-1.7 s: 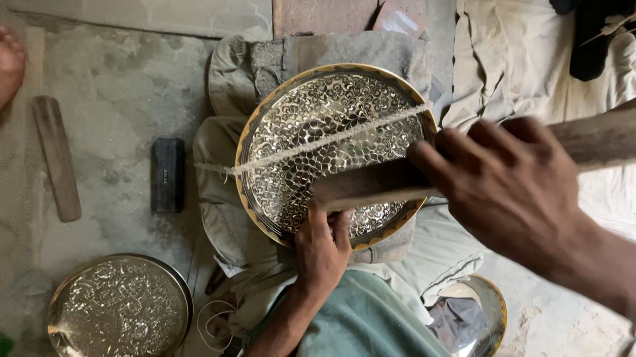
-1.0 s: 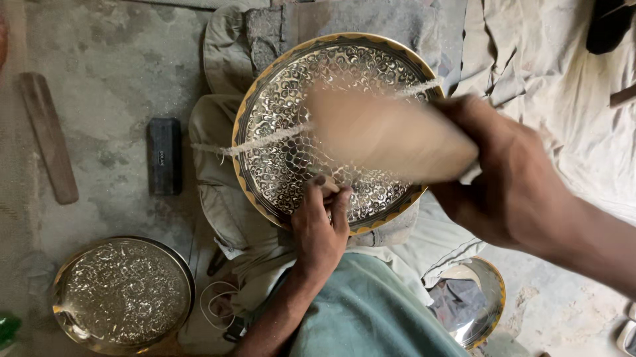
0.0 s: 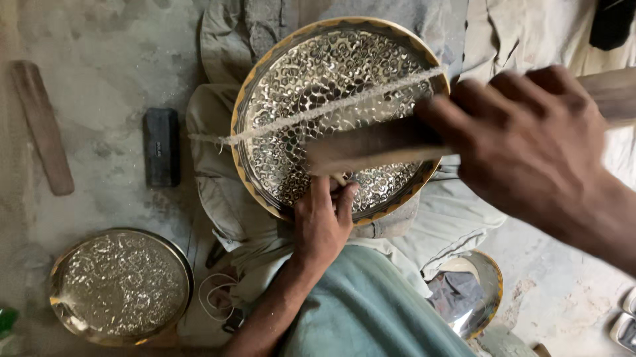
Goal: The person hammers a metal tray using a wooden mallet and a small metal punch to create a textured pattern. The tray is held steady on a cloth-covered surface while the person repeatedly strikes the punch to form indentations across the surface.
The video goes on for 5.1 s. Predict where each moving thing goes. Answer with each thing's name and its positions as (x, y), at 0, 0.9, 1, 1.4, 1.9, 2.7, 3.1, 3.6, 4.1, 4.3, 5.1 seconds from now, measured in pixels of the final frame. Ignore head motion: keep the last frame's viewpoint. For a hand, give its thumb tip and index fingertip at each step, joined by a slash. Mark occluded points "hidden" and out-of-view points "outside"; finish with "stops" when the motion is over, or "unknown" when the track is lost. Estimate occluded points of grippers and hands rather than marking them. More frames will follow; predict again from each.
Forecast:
wooden mallet stick: (482, 127) (483, 131) (434, 129) (481, 134) (498, 127) (483, 136) (490, 134) (477, 142) (471, 137) (468, 110) (474, 142)
small metal punch: (338, 179) (338, 184) (339, 177) (343, 182) (338, 175) (348, 180) (349, 179) (349, 173) (352, 171) (348, 171) (358, 174)
left hand: (355, 185)/(340, 179) (358, 185)/(343, 179) (357, 186)/(343, 179) (359, 187)/(344, 181) (355, 185)/(343, 169) (361, 186)/(345, 163) (361, 186)/(346, 169) (362, 188)/(348, 169) (364, 188)/(352, 171) (361, 185)/(348, 169) (365, 192)/(357, 168)
right hand: (466, 134)/(435, 109) (467, 136)/(449, 114) (467, 135)/(441, 113) (471, 131)/(453, 108) (498, 129)/(484, 105) (475, 142)/(461, 113) (480, 144)/(462, 108) (485, 138)/(463, 114) (490, 146)/(465, 124) (468, 137)/(450, 99) (469, 155)/(457, 150)

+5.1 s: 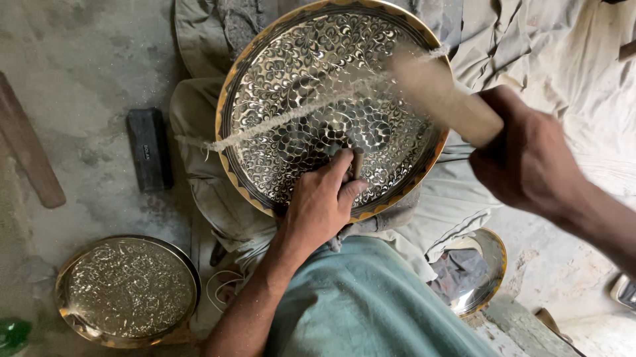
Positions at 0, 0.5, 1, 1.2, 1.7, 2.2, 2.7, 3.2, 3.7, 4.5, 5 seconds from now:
wooden mallet stick: (477, 121) (476, 147) (493, 163) (495, 164) (501, 150) (472, 197) (483, 188) (487, 173) (475, 173) (492, 174) (470, 150)
small metal punch: (357, 164) (358, 166) (359, 174) (358, 175) (361, 177) (356, 186) (354, 179) (352, 175) (347, 175) (351, 163) (355, 163)
left hand: (366, 182)/(356, 157) (364, 185)/(357, 158) (365, 187)/(360, 163) (365, 184)/(362, 154) (364, 192)/(362, 171) (353, 195)/(359, 182) (358, 190)/(358, 171) (361, 189)/(360, 168) (350, 193)/(346, 172) (362, 180)/(352, 172) (366, 177)/(354, 166)
right hand: (472, 135)/(459, 130) (485, 153)/(458, 123) (495, 172)/(481, 144) (492, 169)/(481, 142) (514, 163)/(506, 127) (483, 196)/(470, 168) (484, 196)/(473, 164) (491, 182)/(476, 152) (477, 193)/(480, 150) (495, 181)/(489, 156) (478, 162)/(466, 129)

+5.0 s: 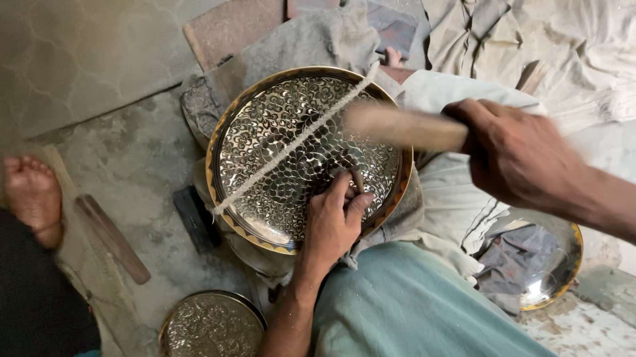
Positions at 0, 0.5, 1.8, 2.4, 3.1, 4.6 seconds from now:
wooden mallet stick: (462, 135) (485, 144) (518, 154) (494, 138) (421, 100) (451, 128)
small metal punch: (358, 180) (354, 184) (220, 269) (333, 175) (332, 179) (341, 181)
left hand: (371, 191)/(358, 183) (368, 194)/(357, 184) (229, 261)/(209, 263) (349, 185)/(334, 172) (350, 186)/(335, 182) (353, 187)/(339, 173)
right hand: (475, 144)/(451, 117) (467, 144)/(447, 126) (486, 169)/(497, 160) (478, 169)/(499, 130) (440, 140)/(410, 83) (454, 129)/(410, 97)

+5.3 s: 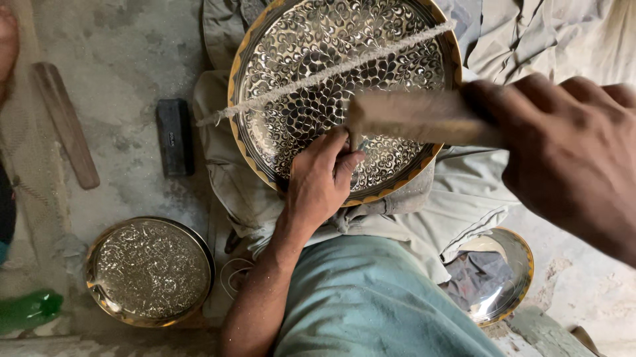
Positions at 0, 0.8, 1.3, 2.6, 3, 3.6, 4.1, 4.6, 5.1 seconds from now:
wooden mallet stick: (497, 119) (464, 80) (504, 109) (486, 100) (479, 101) (459, 105) (486, 117) (437, 101) (495, 103)
small metal punch: (354, 142) (347, 140) (339, 144) (334, 150) (331, 152) (335, 144) (314, 150) (320, 147) (327, 145)
left hand: (360, 154)/(355, 134) (359, 154)/(345, 143) (354, 152)/(340, 143) (349, 152)/(335, 146) (350, 154)/(335, 145) (349, 155)/(336, 136) (339, 152)/(325, 148) (342, 159)/(328, 168) (344, 154)/(325, 136)
right hand: (503, 139)/(474, 79) (494, 112)/(469, 77) (502, 111)/(469, 73) (471, 109)/(453, 70) (473, 124)/(443, 66) (486, 130)/(451, 87) (488, 123)/(458, 84) (432, 120)/(393, 52) (494, 105)/(458, 62)

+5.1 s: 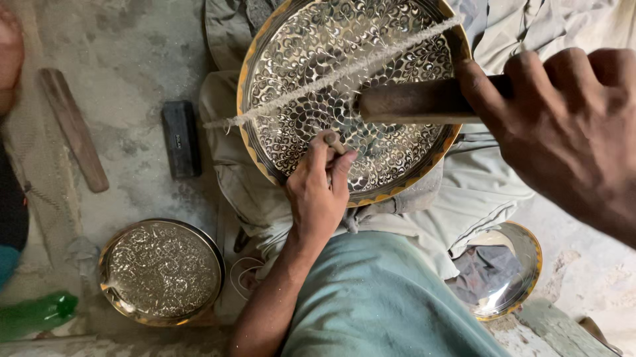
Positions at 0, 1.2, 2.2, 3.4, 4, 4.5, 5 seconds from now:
wooden mallet stick: (507, 99) (456, 81) (487, 96) (509, 99) (471, 74) (471, 93) (483, 69)
left hand: (352, 152)/(333, 135) (352, 152)/(336, 142) (350, 152)/(334, 134) (351, 150)/(341, 129) (351, 150)/(339, 133) (352, 153)/(343, 134) (354, 151)/(345, 129)
right hand: (506, 100)/(469, 58) (459, 107)/(450, 53) (487, 113)/(456, 68) (517, 107)/(482, 70) (480, 115)/(467, 81) (481, 96)/(457, 66) (489, 105)/(463, 63)

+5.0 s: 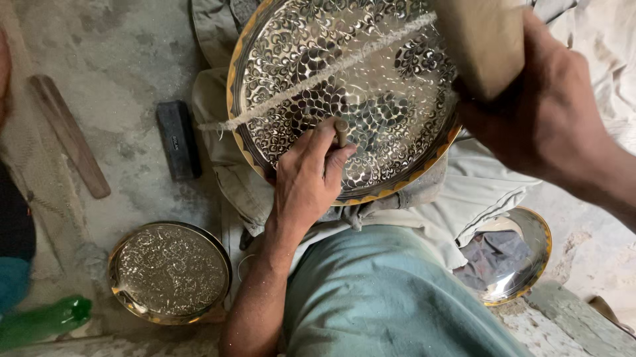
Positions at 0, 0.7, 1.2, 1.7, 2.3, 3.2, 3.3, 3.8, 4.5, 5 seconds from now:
wooden mallet stick: (487, 55) (485, 99) (469, 49) (545, 122) (518, 140) (521, 145) (548, 133) (509, 59) (575, 118) (537, 130)
small metal punch: (342, 134) (343, 135) (334, 128) (174, 175) (250, 184) (337, 144) (356, 121) (370, 124) (256, 160) (377, 137)
left hand: (353, 147)/(344, 124) (353, 145)/(343, 109) (349, 139)/(335, 124) (196, 175)/(198, 172) (253, 174)/(265, 168) (361, 152)/(344, 146) (378, 139)/(362, 125) (391, 137)/(374, 131) (296, 162)/(281, 161) (387, 157)/(380, 129)
right hand: (495, 92)/(466, 49) (488, 109)/(474, 68) (473, 93)/(453, 61) (506, 159)/(526, 155) (487, 161)/(507, 147) (489, 171)/(508, 155) (503, 168)/(526, 153) (522, 103)/(528, 35) (549, 153)/(576, 99) (532, 167)/(561, 105)

